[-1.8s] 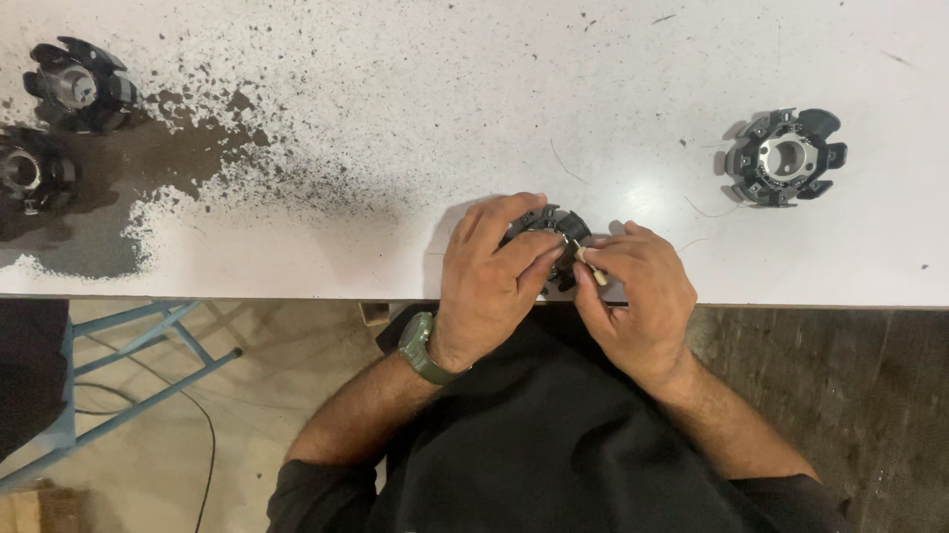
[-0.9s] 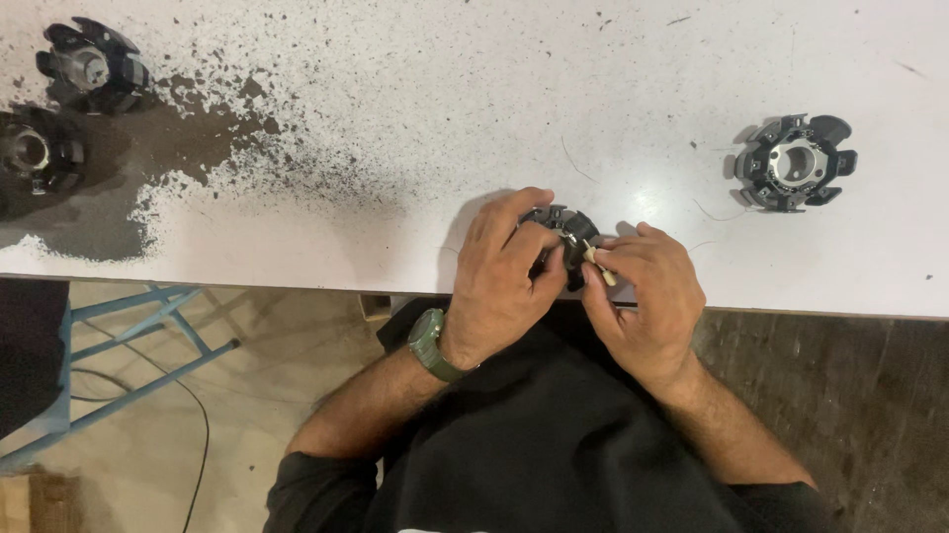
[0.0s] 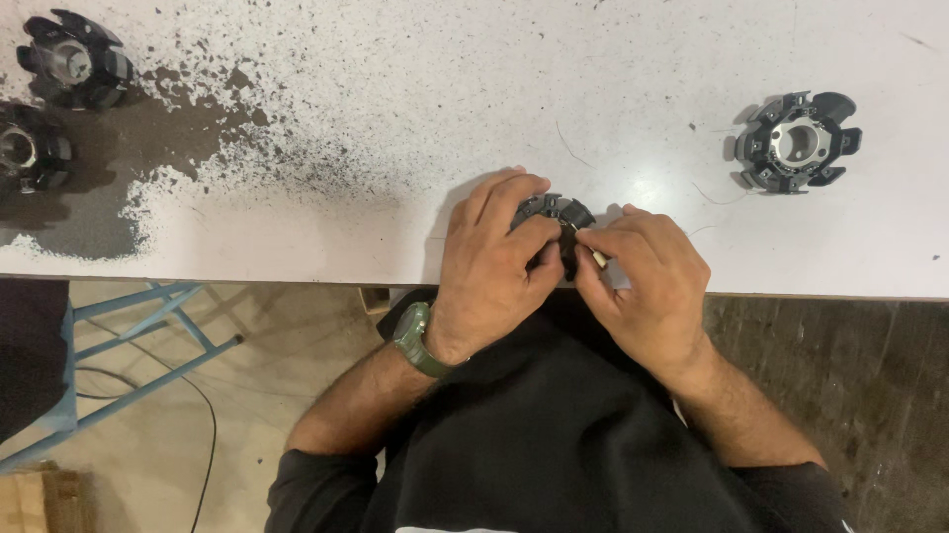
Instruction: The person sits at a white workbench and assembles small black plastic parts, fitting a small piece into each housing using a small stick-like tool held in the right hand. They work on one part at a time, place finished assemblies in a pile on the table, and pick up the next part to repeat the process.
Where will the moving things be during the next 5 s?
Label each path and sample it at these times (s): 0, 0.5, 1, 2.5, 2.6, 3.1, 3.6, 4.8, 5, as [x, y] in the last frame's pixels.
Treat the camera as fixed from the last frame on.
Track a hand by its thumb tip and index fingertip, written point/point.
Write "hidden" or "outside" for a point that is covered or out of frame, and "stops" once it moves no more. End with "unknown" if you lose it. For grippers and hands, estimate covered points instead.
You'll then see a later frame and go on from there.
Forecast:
small blade tool with cream handle: [593, 252] [600, 253] [581, 242] [596, 250] [586, 255] [585, 256] [583, 226] [726, 170] [720, 175]
black lobed housing with metal hub: [552, 237] [551, 236] [553, 235] [551, 237] [553, 238] [560, 236] [574, 227] outside outside
black lobed housing with metal hub: [74, 61] [74, 61] [74, 61] [74, 61] [74, 61] [74, 61] [74, 61] [398, 57] [522, 83]
left hand: [553, 248]/[552, 232] [553, 238]/[541, 231] [553, 238]/[547, 226] [541, 216]/[543, 198] [537, 224]/[540, 203] [537, 248]/[534, 228] [546, 246]/[543, 228] [429, 113]/[342, 11] [496, 133]/outside
right hand: [580, 247]/[588, 234] [585, 250]/[599, 238] [577, 245]/[582, 238] [572, 239]/[584, 229] [567, 247]/[577, 239] [567, 247]/[577, 242] [581, 231]/[582, 228] [719, 176]/[742, 169] [715, 185]/[743, 171]

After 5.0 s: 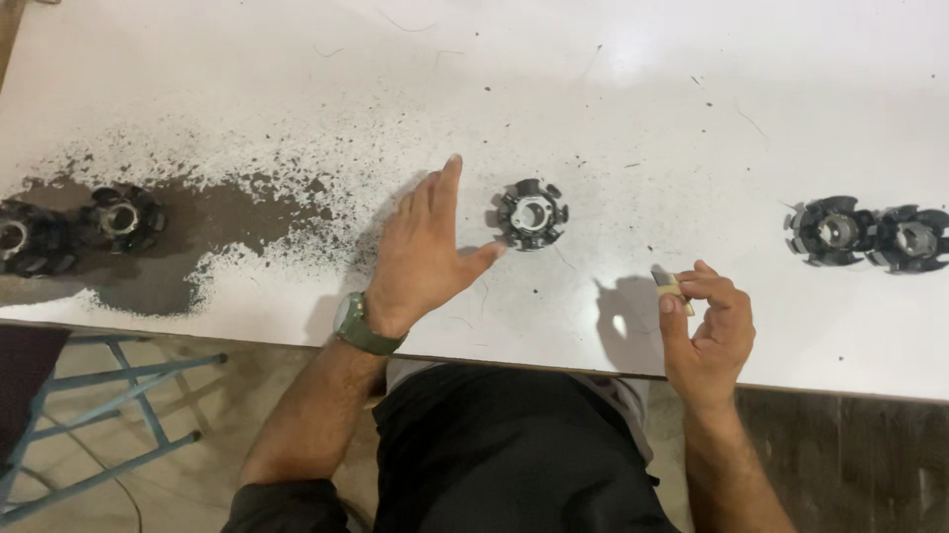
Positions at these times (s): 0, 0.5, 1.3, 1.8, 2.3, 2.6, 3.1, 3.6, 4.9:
small blade tool with cream handle: [672, 290] [732, 301] [604, 313] [607, 288] [600, 289] [603, 299] [599, 330] stops
black lobed housing with metal hub: [529, 215] [593, 259] [561, 309] [563, 296] [568, 302] [568, 302] [561, 311] stops
left hand: [507, 247]/[454, 146] [607, 298]/[608, 200] [527, 299]/[522, 277] [530, 380]/[530, 366] [566, 315]/[575, 300] [565, 307]/[562, 282] [564, 319]/[564, 303] stops
right hand: [668, 297]/[688, 288] [726, 307]/[753, 298] [593, 312]/[606, 301] [600, 297]/[618, 287] [592, 293]/[607, 279] [592, 301]/[606, 285] [588, 329]/[596, 315] [582, 328]/[591, 316] [587, 324]/[588, 312]

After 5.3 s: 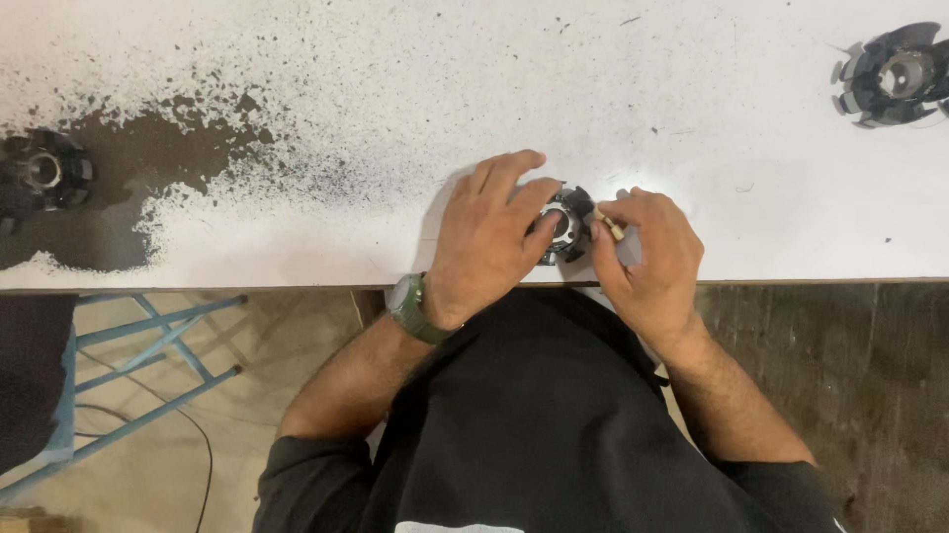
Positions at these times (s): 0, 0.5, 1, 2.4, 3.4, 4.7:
small blade tool with cream handle: [608, 224] [602, 224] [597, 236] [775, 163] [677, 205] [585, 229]
black lobed housing with metal hub: [555, 224] [548, 225] [551, 226] [817, 132] stops
black lobed housing with metal hub: [46, 170] [46, 170] [46, 170] [42, 159] [422, 192] [540, 232]
left hand: [552, 222]/[551, 190] [541, 205]/[538, 192] [548, 203]/[545, 188] [120, 128]/outside [473, 218]/[418, 130] [541, 231]/[546, 202]
right hand: [599, 223]/[607, 210] [590, 219]/[600, 203] [582, 232]/[590, 219] [771, 196]/[776, 175] [673, 210]/[688, 198] [575, 229]/[587, 210]

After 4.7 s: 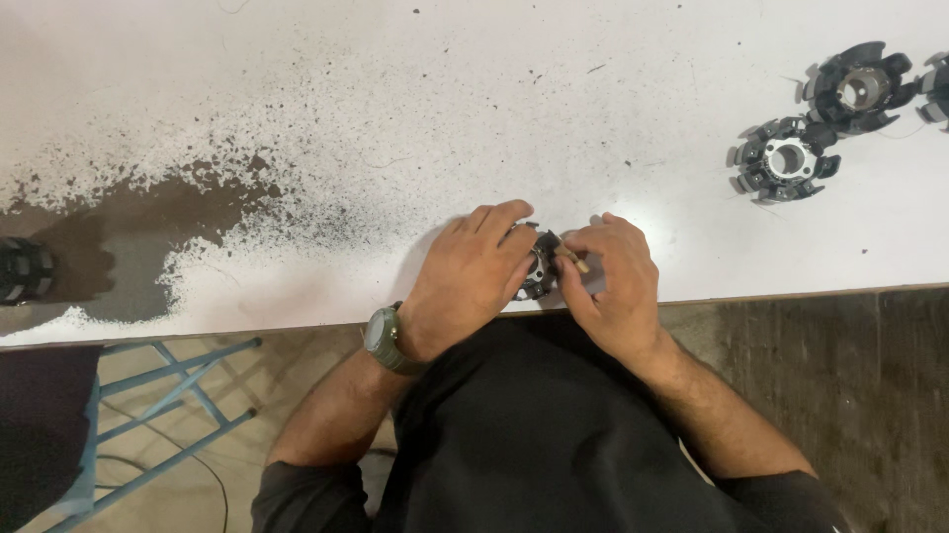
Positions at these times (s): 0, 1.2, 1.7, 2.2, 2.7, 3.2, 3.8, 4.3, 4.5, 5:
small blade tool with cream handle: [572, 258] [561, 268] [562, 273] [565, 279] [564, 274] [564, 277] [582, 260] [565, 260] [565, 258] [566, 274]
left hand: [530, 263]/[533, 236] [537, 266]/[529, 253] [530, 264]/[524, 255] [531, 271]/[522, 256] [538, 273]/[530, 263] [532, 266]/[526, 258] [486, 244]/[471, 218] [518, 251]/[520, 237] stops
right hand: [563, 258]/[571, 240] [555, 269]/[553, 253] [555, 272]/[554, 259] [552, 273]/[559, 262] [554, 271]/[557, 258] [553, 275]/[554, 262] [571, 258]/[576, 247] [558, 259]/[559, 248] [550, 261]/[553, 245] [552, 271]/[556, 260]

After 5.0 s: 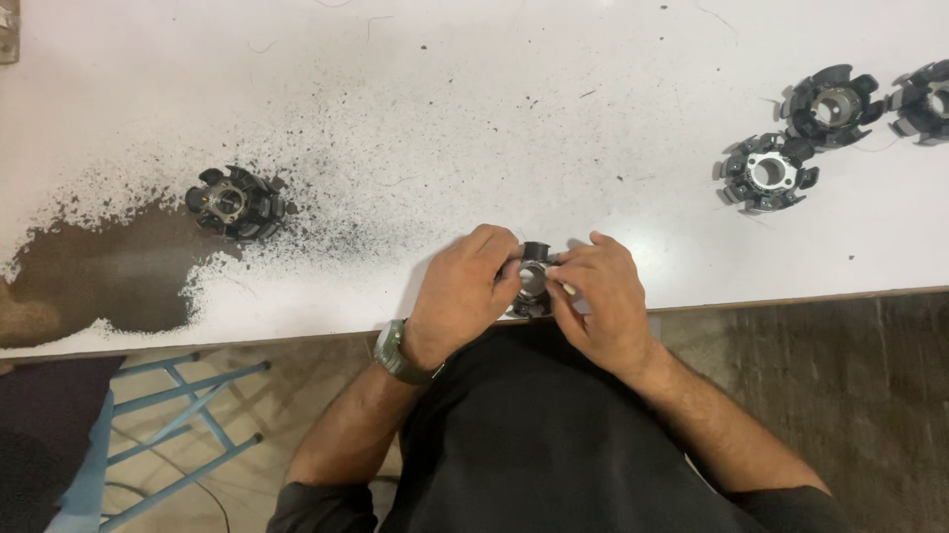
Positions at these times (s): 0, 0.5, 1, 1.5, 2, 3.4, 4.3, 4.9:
small blade tool with cream handle: [564, 284] [553, 277] [550, 283] [663, 204] [633, 227] [561, 275] stops
black lobed housing with metal hub: [529, 280] [525, 280] [524, 280] [639, 197] [652, 152] stops
black lobed housing with metal hub: [234, 203] [234, 203] [234, 203] [234, 203] [272, 200] [522, 275] [529, 277] [529, 277]
left hand: [515, 269]/[515, 252] [511, 275]/[513, 256] [518, 281]/[518, 262] [298, 189]/[160, 158] [310, 220]/[218, 152] [524, 279]/[522, 263] [534, 277]/[525, 269] [529, 274]/[521, 272]
right hand: [551, 282]/[554, 270] [542, 283]/[542, 265] [542, 283]/[542, 271] [648, 206]/[656, 196] [628, 233]/[636, 219] [555, 278]/[560, 264] [552, 283]/[553, 270] [552, 282]/[550, 269]

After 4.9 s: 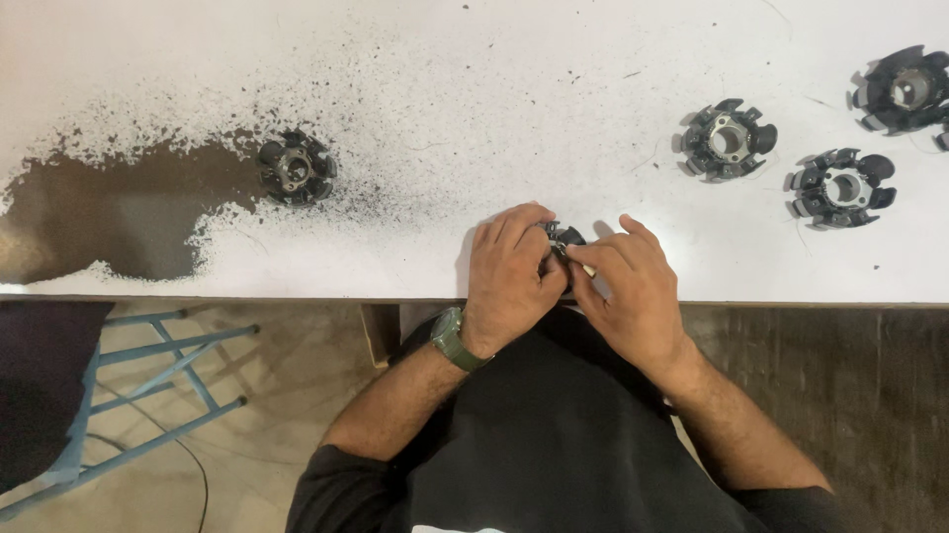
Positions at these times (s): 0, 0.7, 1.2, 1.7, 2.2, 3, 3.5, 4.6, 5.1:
small blade tool with cream handle: [580, 262] [609, 260] [590, 253] [580, 268] [578, 272] [639, 236] [648, 242] [551, 267] [554, 269]
black lobed housing with metal hub: [552, 259] [550, 257] [549, 262] [557, 264] [562, 264] [611, 235] [709, 214] stops
black lobed housing with metal hub: [295, 167] [295, 167] [295, 167] [295, 167] [295, 167] [295, 167] [460, 232] [518, 260] [519, 259]
left hand: [550, 256]/[543, 253] [526, 241]/[513, 213] [538, 265]/[542, 254] [542, 255]/[544, 235] [543, 264]/[546, 249] [490, 221]/[464, 193] [482, 266]/[460, 175] [525, 272]/[521, 257] [520, 262]/[513, 257]
right hand: [574, 266]/[575, 252] [595, 259]/[601, 246] [578, 253]/[583, 238] [570, 273]/[571, 254] [571, 266]/[569, 257] [625, 230]/[633, 219] [645, 246]/[656, 237] [545, 269]/[542, 251] [548, 272]/[548, 256]

